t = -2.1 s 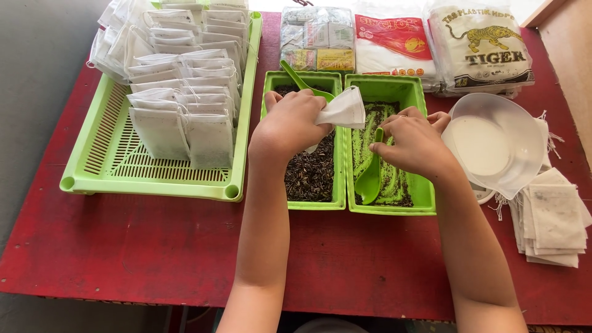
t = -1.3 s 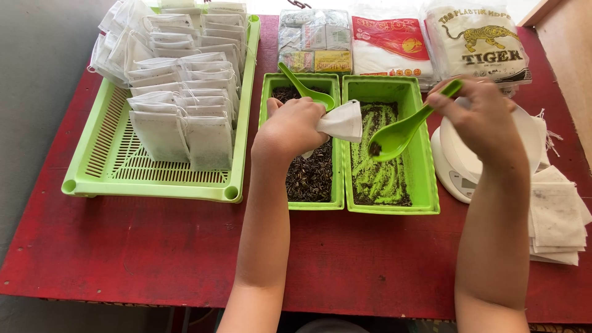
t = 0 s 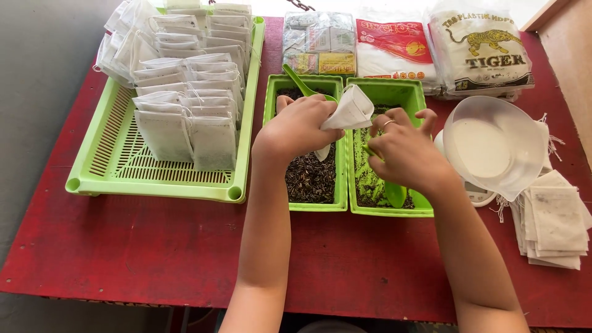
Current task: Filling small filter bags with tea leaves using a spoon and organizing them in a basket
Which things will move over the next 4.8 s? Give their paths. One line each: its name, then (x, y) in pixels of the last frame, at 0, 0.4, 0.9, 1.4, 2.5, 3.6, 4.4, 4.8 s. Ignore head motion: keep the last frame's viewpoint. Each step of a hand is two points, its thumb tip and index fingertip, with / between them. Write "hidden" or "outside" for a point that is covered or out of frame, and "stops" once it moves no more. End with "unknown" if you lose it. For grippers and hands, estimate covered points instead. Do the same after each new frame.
white filter bag: (348, 112) (348, 111) (348, 113) (346, 113) (345, 114) (345, 113) (347, 127) (343, 119)
green plastic spoon: (391, 185) (368, 179) (371, 142) (372, 137) (367, 173) (376, 169) (424, 110) (391, 121)
left hand: (345, 134)/(329, 127) (343, 134)/(328, 129) (342, 134)/(328, 129) (339, 133)/(325, 128) (335, 134)/(324, 129) (335, 133)/(324, 128) (324, 138)/(330, 137) (352, 139)/(348, 133)
right hand: (374, 158)/(384, 163) (365, 149)/(376, 156) (380, 127)/(385, 126) (382, 126)/(388, 124) (367, 150)/(373, 153) (381, 140)/(386, 147) (457, 81)/(458, 82) (406, 151)/(401, 134)

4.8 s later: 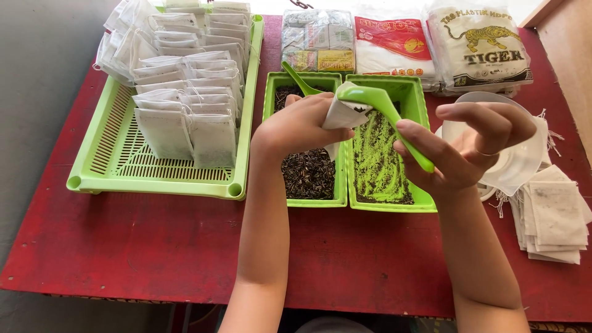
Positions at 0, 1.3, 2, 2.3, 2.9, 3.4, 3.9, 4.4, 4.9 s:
white filter bag: (341, 114) (302, 98) (307, 114) (327, 124) (293, 101) (282, 101) (333, 103) (346, 101) (349, 74)
green plastic spoon: (388, 113) (323, 145) (391, 98) (386, 93) (382, 93) (338, 146) (327, 153) stops
left hand: (351, 134)/(347, 128) (295, 114)/(294, 112) (293, 130)/(291, 129) (327, 142)/(313, 143) (310, 113)/(304, 111) (298, 120)/(281, 111) (345, 122)/(328, 108) (342, 138)/(334, 123) (347, 112)/(337, 105)
right hand: (403, 143)/(398, 126) (326, 132)/(332, 134) (422, 67)/(424, 73) (419, 66)/(421, 82) (416, 71)/(418, 83) (346, 138)/(356, 135) (332, 116)/(347, 107) (375, 96)/(377, 90) (356, 112)/(356, 95)

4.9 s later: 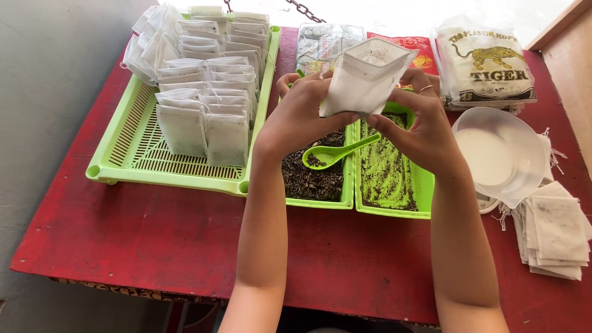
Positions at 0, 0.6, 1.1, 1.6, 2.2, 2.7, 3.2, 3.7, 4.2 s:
white filter bag: (364, 80) (381, 66) (369, 79) (385, 98) (379, 93) (382, 112) (384, 114) (385, 111) (369, 93)
left hand: (359, 116)/(350, 109) (353, 107)/(349, 108) (362, 118)/(355, 98) (368, 120)/(367, 102) (366, 135)/(358, 114) (364, 116)/(356, 116) (365, 122)/(358, 112) (364, 118)/(352, 108) (367, 113)/(363, 109)
right hand: (368, 116)/(369, 101) (364, 114)/(376, 100) (367, 117)/(368, 110) (370, 112)/(379, 91) (378, 107)/(382, 104) (374, 116)/(374, 102) (368, 120)/(375, 104) (371, 117)/(375, 98) (379, 103)/(370, 97)

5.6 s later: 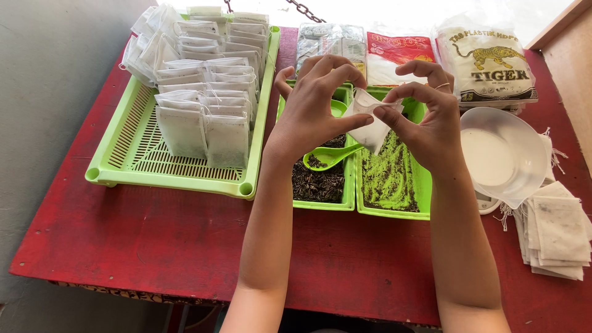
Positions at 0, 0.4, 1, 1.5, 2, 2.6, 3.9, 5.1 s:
white filter bag: (371, 122) (364, 113) (366, 113) (362, 121) (359, 116) (372, 121) (339, 103) (340, 102)
green plastic spoon: (339, 153) (339, 153) (339, 153) (339, 153) (339, 153) (339, 153) (343, 129) (346, 134)
left hand: (373, 120)/(363, 93) (360, 99)/(353, 100) (373, 121)/(356, 93) (362, 106)/(357, 102) (379, 133)/(373, 87) (365, 150)/(358, 144) (321, 125)/(323, 115) (319, 126)/(323, 117)
right hand: (375, 107)/(386, 105) (401, 93)/(384, 86) (381, 104)/(390, 101) (378, 111)/(384, 97) (382, 105)/(388, 104) (399, 108)/(404, 100) (360, 121)/(368, 115) (356, 123)/(366, 118)

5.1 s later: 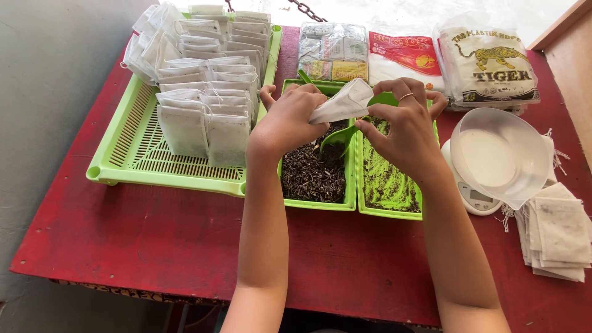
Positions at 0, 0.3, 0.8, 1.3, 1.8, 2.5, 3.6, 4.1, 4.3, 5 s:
white filter bag: (342, 103) (341, 104) (317, 116) (336, 118) (317, 105) (325, 102) (364, 107) (369, 82) (371, 77) (382, 87)
green plastic spoon: (348, 135) (352, 133) (399, 101) (384, 97) (397, 83) (344, 146) stops
left hand: (321, 126)/(325, 117) (319, 129)/(322, 121) (297, 136)/(304, 138) (332, 139)/(316, 140) (320, 129)/(313, 139) (322, 128)/(316, 120) (359, 138)/(365, 120) (362, 133)/(355, 122) (364, 128)/(356, 117) (363, 120)/(355, 117)
right hand: (358, 123)/(368, 119) (370, 116)/(375, 114) (440, 84)/(440, 88) (418, 91)/(418, 87) (438, 81)/(441, 86) (365, 120)/(382, 121) (394, 98)/(394, 85) (370, 120)/(370, 109) (366, 122)/(368, 109) (359, 127)/(364, 114)

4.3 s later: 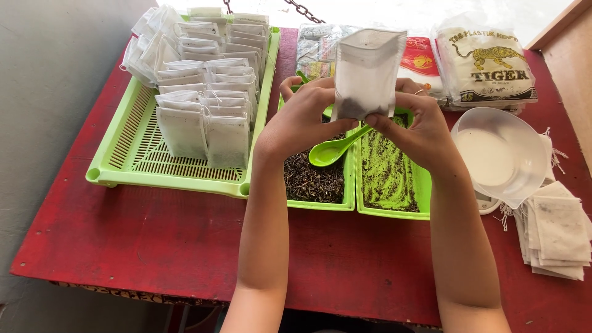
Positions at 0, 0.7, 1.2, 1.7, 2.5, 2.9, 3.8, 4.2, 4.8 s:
white filter bag: (367, 77) (379, 87) (375, 91) (380, 88) (377, 97) (377, 96) (363, 93) (355, 97) (366, 87)
left hand: (361, 127)/(353, 117) (360, 119)/(352, 116) (361, 112)/(366, 105) (369, 136)/(365, 89) (372, 134)/(361, 121) (361, 114)/(359, 114) (344, 110)/(332, 109) (337, 110)/(325, 112) (343, 89)/(338, 86)
right hand: (363, 121)/(364, 109) (356, 127)/(361, 114) (374, 110)/(370, 99) (382, 102)/(384, 98) (367, 111)/(374, 118) (364, 113)/(372, 109) (373, 110)/(376, 103) (364, 113)/(369, 108) (381, 98)/(389, 95)

